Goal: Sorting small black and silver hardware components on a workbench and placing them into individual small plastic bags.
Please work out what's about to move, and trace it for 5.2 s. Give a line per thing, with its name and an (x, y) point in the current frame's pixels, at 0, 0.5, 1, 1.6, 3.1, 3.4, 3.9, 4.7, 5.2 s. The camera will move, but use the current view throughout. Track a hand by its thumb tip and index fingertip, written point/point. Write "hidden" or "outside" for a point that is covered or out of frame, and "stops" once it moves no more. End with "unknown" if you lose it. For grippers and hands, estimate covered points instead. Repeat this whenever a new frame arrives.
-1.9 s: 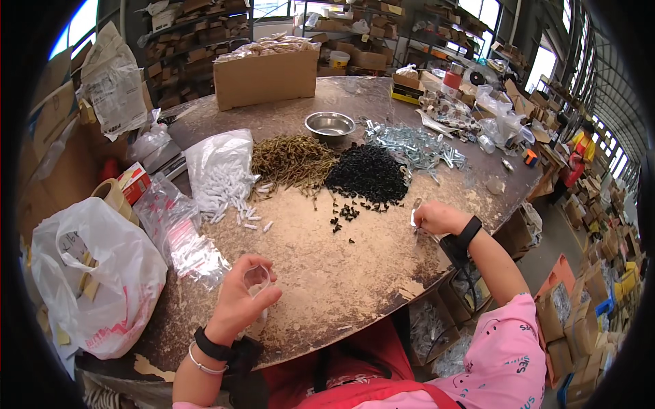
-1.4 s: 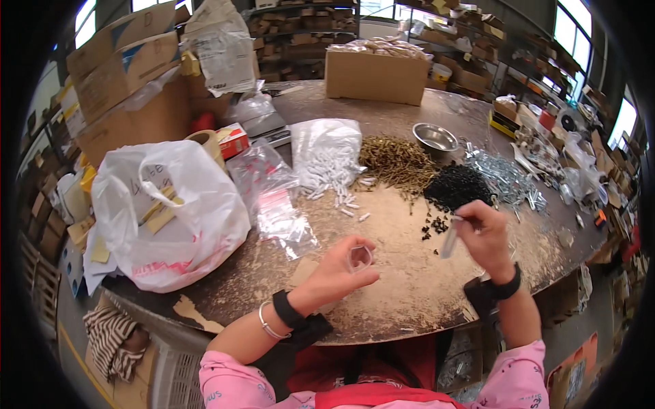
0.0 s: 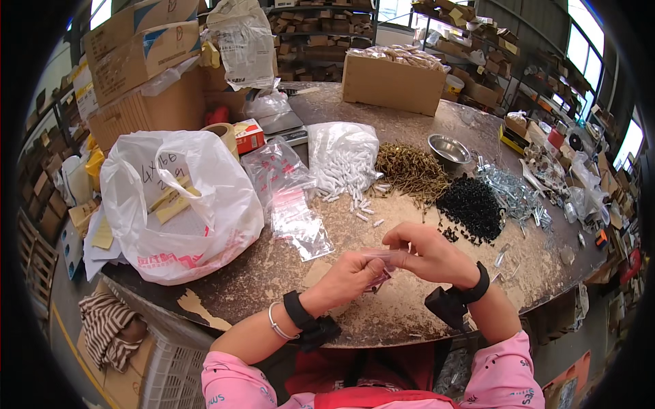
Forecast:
small clear zip bag: (379, 268) (383, 273) (473, 348) hidden hidden hidden hidden hidden hidden
small clear zip bag: hidden hidden hidden (321, 246) (341, 231) (344, 224) (337, 230) (328, 231) (342, 241)
white plastic wall anchors: hidden hidden hidden hidden hidden hidden hidden (368, 215) (347, 220)
left hand: (385, 259)/(398, 261) (388, 262)/(392, 266) (336, 258)/(329, 245) (309, 246)/(304, 241) (346, 233)/(339, 235) (348, 236)/(346, 237) (337, 227)/(329, 232) (347, 242)/(339, 216) (358, 254)/(353, 224)
right hand: (394, 253)/(394, 245) (386, 255)/(387, 251) (484, 337)/(489, 333) (475, 353)/(471, 341) (361, 222)/(364, 221) (350, 229)/(351, 232) (354, 235)/(349, 232) (377, 215)/(379, 215) (351, 222)/(355, 219)

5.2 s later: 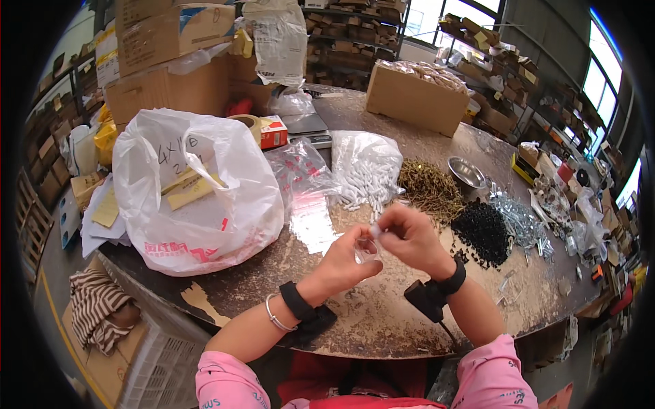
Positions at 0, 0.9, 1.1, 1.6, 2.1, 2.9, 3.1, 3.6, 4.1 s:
small clear zip bag: (365, 252) (365, 258) (367, 257) (366, 260) (367, 262) (372, 274) stops
flat silver metal bracket: (497, 304) (497, 304) (497, 304) (497, 304) (497, 304) (497, 304) (497, 304) (528, 307) (514, 295)
brass screws: hidden (413, 232) (414, 234) (377, 242) hidden hidden hidden hidden hidden
left hand: (380, 266)/(377, 236) (382, 271)/(378, 244) (383, 270)/(379, 243) (387, 273)/(384, 243) (382, 278)/(382, 250) (386, 289)/(387, 259) (382, 287)/(384, 259) stops
right hand: (378, 234)/(382, 231) (418, 222)/(416, 222) (417, 226)/(417, 225) (386, 247)/(389, 233) (451, 266)/(450, 264) (495, 276)/(496, 273) (507, 301)/(508, 301) (533, 294)/(531, 294) (518, 282)/(517, 281)

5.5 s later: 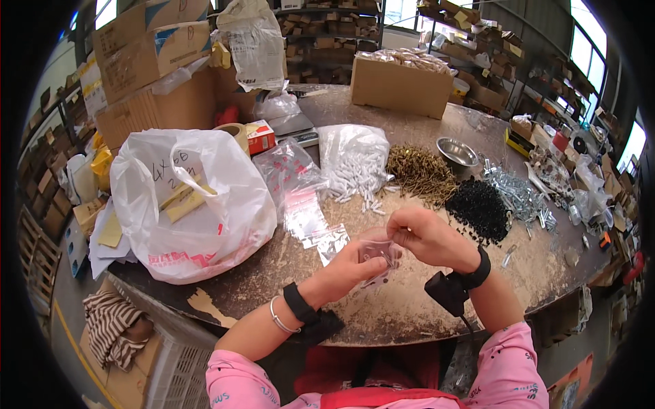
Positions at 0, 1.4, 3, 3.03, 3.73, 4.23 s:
small clear zip bag: (332, 244) (332, 244) (376, 228) (374, 228) (363, 226) (363, 226)
left hand: (388, 258)/(397, 240) (378, 251)/(379, 248) (374, 239)/(374, 231) (370, 236)/(370, 230) (360, 229)/(356, 237) (349, 226)/(345, 229)
right hand: (399, 240)/(396, 236) (396, 248)/(397, 244) (388, 227)/(387, 222) (385, 224)/(384, 221) (366, 226)/(368, 229) (378, 224)/(376, 220)

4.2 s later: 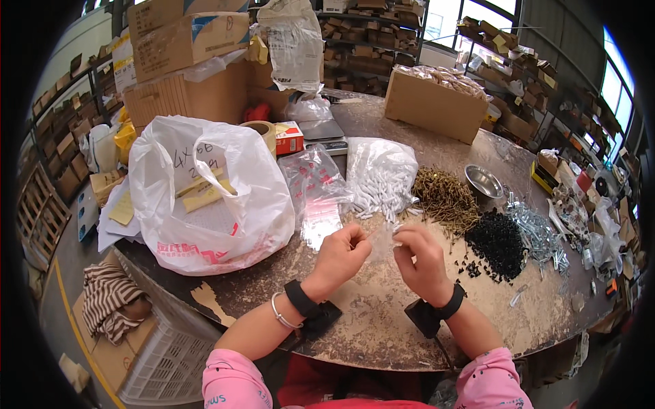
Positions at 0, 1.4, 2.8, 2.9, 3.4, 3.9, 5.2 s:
small clear zip bag: (381, 245) (363, 241) (373, 255) (373, 255) (376, 258) (382, 266) (370, 283)
brass screws: hidden hidden (412, 213) (410, 211) (401, 225) hidden hidden
left hand: (366, 244)/(362, 246) (380, 256)/(372, 227) (388, 271)/(385, 244) (389, 270)/(386, 243) (390, 274)/(388, 247) (395, 281)/(395, 252) (388, 303)/(393, 271)
right hand: (396, 247)/(395, 243) (405, 238)/(403, 233) (417, 219)/(418, 218) (416, 214)/(417, 214) (406, 233)/(407, 226) (467, 265)/(465, 262) (544, 270)/(543, 266)

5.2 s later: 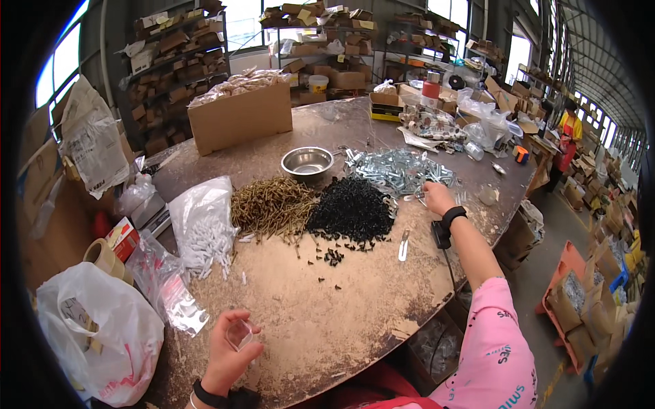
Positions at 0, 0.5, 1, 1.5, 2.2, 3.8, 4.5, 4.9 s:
small clear zip bag: (239, 334) (240, 338) (241, 338) (256, 336) (238, 322) (250, 327) (355, 345) hidden
flat silver metal bracket: (403, 245) (403, 245) (403, 245) (397, 247) hidden hidden (352, 350) hidden
left hand: (262, 344)/(246, 314) (261, 347)/(246, 317) (259, 348)/(248, 316) (272, 342)/(257, 311) (251, 324)/(241, 294) (249, 314)/(263, 315) (247, 320)/(246, 319) (221, 346)/(213, 338)
right hand: (428, 195)/(425, 192) (442, 223)/(443, 223) (425, 243)/(417, 238) (405, 226)/(404, 225) (239, 311)/(230, 311) (250, 308)/(251, 303) (368, 332)/(375, 326) (475, 302)/(474, 297)

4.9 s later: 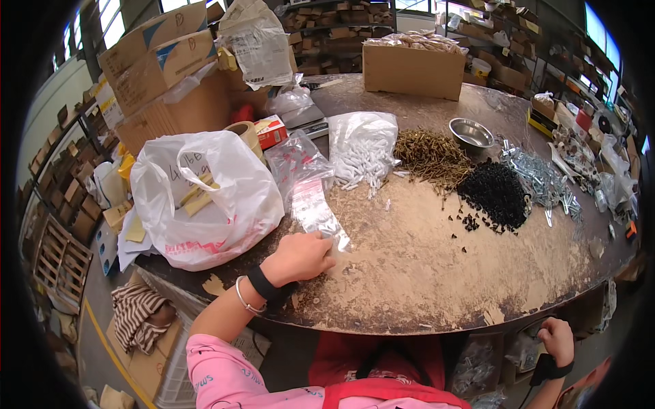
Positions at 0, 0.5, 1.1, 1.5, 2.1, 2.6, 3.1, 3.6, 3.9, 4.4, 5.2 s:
small clear zip bag: (332, 233) (341, 239) (363, 208) (361, 211) (367, 211) (359, 208) (341, 208) (350, 216) (344, 213) (352, 220) (358, 235)
white plastic wall anchors: hidden hidden hidden hidden hidden hidden hidden hidden hidden (366, 190) (354, 235)
left hand: (327, 255)/(322, 246) (330, 219)/(328, 216) (355, 217)/(353, 217) (367, 223)/(361, 225) (362, 217)/(358, 224) (359, 219)/(353, 221) (359, 221)/(352, 200) (368, 232)/(361, 204) (363, 228)/(354, 200) (366, 235)/(361, 208) (375, 248)/(374, 210)
right hand: (542, 334)/(543, 329) (464, 300)/(459, 285) (372, 204)/(375, 201) (365, 215)/(365, 221) (371, 215)/(377, 217) (380, 224)/(369, 221) (376, 185)/(376, 183) (385, 211)/(388, 208) (393, 194)/(394, 192) (374, 191)/(373, 188) (370, 236)/(365, 234)

